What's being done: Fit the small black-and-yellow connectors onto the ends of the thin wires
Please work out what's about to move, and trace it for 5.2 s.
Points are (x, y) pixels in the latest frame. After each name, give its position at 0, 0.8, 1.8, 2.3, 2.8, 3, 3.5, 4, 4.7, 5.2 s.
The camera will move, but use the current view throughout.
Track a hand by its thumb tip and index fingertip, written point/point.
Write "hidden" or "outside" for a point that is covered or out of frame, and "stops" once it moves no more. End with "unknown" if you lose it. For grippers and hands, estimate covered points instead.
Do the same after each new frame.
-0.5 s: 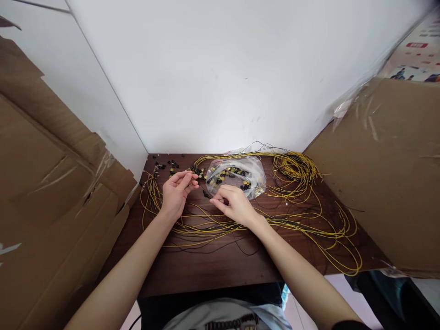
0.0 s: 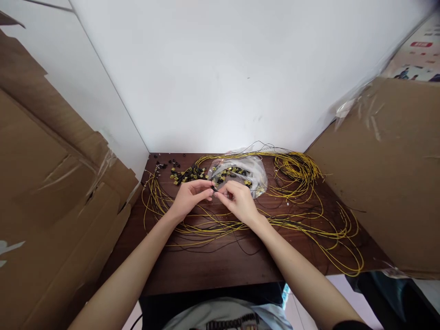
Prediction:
left hand: (214, 191)/(214, 184) (209, 185)/(207, 182) (215, 192)/(214, 187) (219, 194)/(218, 188) (219, 194)/(215, 193) (220, 196)/(215, 196) (219, 194)/(218, 193) (217, 191)/(216, 190) (217, 190)/(216, 191) (220, 193)/(217, 194)
right hand: (217, 194)/(222, 199) (218, 192)/(223, 198) (222, 187)/(221, 191) (221, 188)/(219, 191) (222, 188)/(221, 191) (221, 188)/(220, 192) (220, 190)/(218, 192) (223, 186)/(221, 189) (223, 187)/(221, 187) (221, 190)/(218, 192)

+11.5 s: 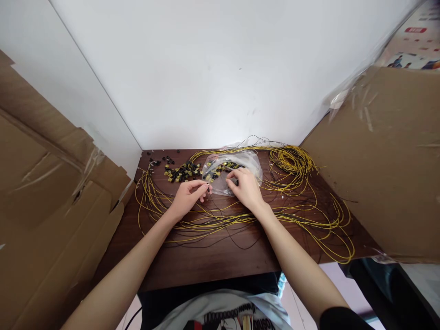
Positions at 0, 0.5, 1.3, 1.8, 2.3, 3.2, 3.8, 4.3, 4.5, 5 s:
small black-and-yellow connector: (232, 182) (210, 184) (211, 186) (210, 187) (210, 187) (209, 185) (208, 181) stops
left hand: (210, 185)/(212, 192) (211, 187)/(210, 191) (212, 191)/(211, 196) (214, 193)/(209, 195) (212, 188)/(211, 195) (212, 188)/(212, 195) (208, 184)/(211, 183) stops
right hand: (228, 181)/(227, 181) (216, 185)/(214, 184) (214, 188)/(211, 187) (216, 193)/(206, 187) (211, 193)/(206, 186) (212, 192)/(206, 187) (215, 186)/(209, 180) (220, 187)/(214, 182) (219, 189)/(211, 184) (223, 186)/(217, 187)

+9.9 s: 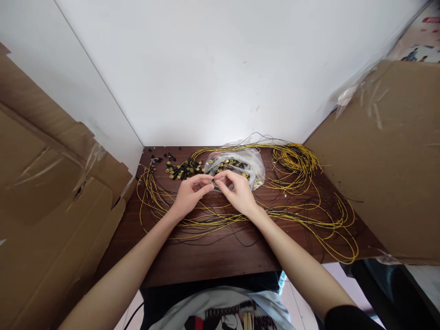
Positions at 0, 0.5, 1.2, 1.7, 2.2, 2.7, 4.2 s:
thin black wire: (232, 225) (232, 226) (232, 226) (231, 226) (230, 228) (229, 229) (339, 89)
small black-and-yellow connector: (213, 180) (214, 178) (214, 181) (213, 182) (212, 182) (212, 181) (161, 163)
left hand: (214, 186)/(215, 180) (212, 185)/(215, 179) (213, 186)/(215, 182) (212, 186)/(214, 183) (211, 186)/(213, 183) (211, 187)/(214, 182) (163, 160)/(157, 155)
right hand: (218, 182)/(214, 180) (219, 182)/(214, 180) (219, 183)/(215, 183) (217, 183)/(216, 184) (217, 183)/(214, 183) (216, 184)/(213, 183) (419, 68)/(373, 76)

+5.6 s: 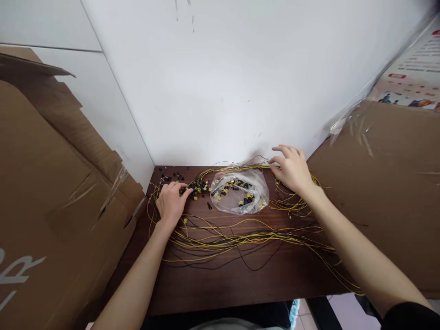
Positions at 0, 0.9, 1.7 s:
left hand: (191, 188)/(188, 187) (177, 198)/(184, 199) (193, 221)/(189, 218)
right hand: (272, 165)/(269, 165) (220, 214)/(226, 218) (216, 221)/(227, 226)

